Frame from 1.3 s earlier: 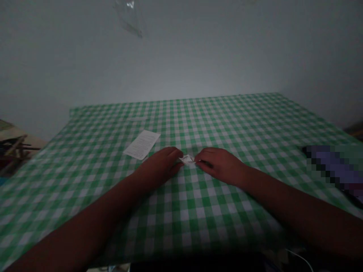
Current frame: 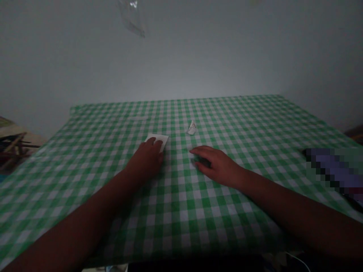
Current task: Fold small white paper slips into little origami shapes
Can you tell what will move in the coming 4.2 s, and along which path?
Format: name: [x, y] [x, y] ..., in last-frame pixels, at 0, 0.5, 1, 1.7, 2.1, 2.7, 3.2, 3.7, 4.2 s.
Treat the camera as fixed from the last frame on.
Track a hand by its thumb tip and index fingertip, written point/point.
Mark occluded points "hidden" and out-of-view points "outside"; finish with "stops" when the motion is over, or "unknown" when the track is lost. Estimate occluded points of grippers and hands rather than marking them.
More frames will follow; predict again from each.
stack of white printed paper slips: [157, 141] [173, 143] [189, 160] [188, 154] [187, 155] [171, 148] [165, 148] [153, 153] [153, 153]
left hand: [161, 153]/[163, 146] [165, 154]/[173, 143] [177, 168]/[187, 159] [178, 162]/[178, 164] [181, 169]/[172, 170] [164, 156]/[164, 159] [170, 161]/[167, 154] [183, 175]/[183, 175] [193, 190]/[190, 182]
right hand: [196, 163]/[187, 153] [195, 166]/[186, 154] [196, 160]/[194, 159] [197, 162]/[199, 158] [200, 160]/[198, 158] [202, 163]/[205, 165] [203, 171]/[200, 172] [204, 170]/[196, 166] [201, 173]/[198, 175]

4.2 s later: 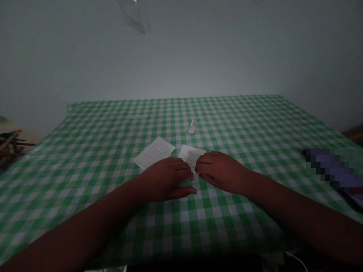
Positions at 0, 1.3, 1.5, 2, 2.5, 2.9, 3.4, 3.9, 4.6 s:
left hand: [194, 189]/[191, 181] [190, 198]/[199, 171] [190, 198]/[198, 170] [182, 168]/[185, 165] [183, 168]/[188, 157] [182, 169]/[188, 164] [182, 169]/[187, 162] [182, 169]/[186, 167] [180, 173]/[183, 174]
right hand: [202, 172]/[199, 174] [211, 162]/[203, 162] [209, 166]/[201, 167] [207, 173]/[195, 175] [202, 177]/[184, 171] [200, 175]/[187, 173] [196, 179]/[185, 173] [196, 181]/[189, 179] [197, 183]/[188, 181]

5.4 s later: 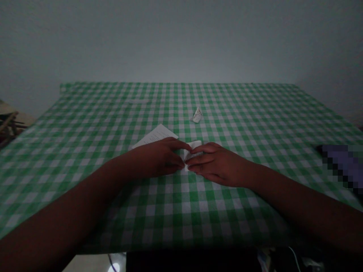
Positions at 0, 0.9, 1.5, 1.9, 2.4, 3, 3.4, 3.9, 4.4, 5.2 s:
left hand: [180, 169]/[185, 171] [179, 157]/[182, 158] [177, 155]/[185, 153] [182, 157]/[186, 153] [178, 157]/[184, 155] [177, 154]/[185, 150] stops
right hand: [200, 175]/[188, 172] [200, 176]/[188, 172] [199, 175]/[187, 171] [200, 176]/[187, 171] [196, 177]/[186, 160] stops

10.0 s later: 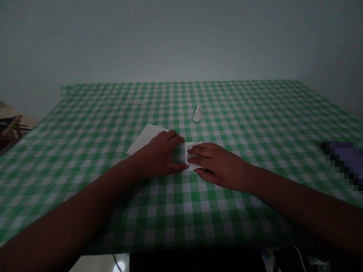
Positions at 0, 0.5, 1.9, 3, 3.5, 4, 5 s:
left hand: [188, 168]/[187, 145] [186, 168]/[186, 147] [182, 159]/[187, 148] [187, 165]/[187, 148] [187, 166]/[187, 149] [189, 166]/[188, 149] [189, 168]/[188, 149]
right hand: [197, 172]/[187, 164] [196, 172]/[187, 165] [196, 172]/[188, 165] [196, 173]/[187, 164] [196, 172]/[187, 164] [196, 174]/[187, 165] [202, 149]/[198, 149]

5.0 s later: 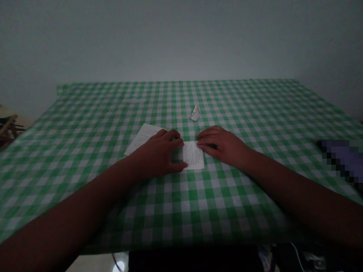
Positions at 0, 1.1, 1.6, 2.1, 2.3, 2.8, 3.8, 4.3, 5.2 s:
left hand: [187, 166]/[186, 147] [186, 165]/[185, 148] [187, 158]/[187, 147] [187, 165]/[188, 147] [184, 162]/[188, 147] [185, 162]/[188, 147] [186, 165]/[187, 148] [186, 165]/[186, 148] [185, 164]/[193, 149]
right hand: [200, 147]/[196, 147] [201, 150]/[201, 149] [201, 145]/[200, 146] [201, 157]/[198, 150] [201, 158]/[198, 151] [202, 163]/[198, 152] [202, 152]/[201, 152] [203, 162]/[199, 150] [203, 155]/[200, 150]

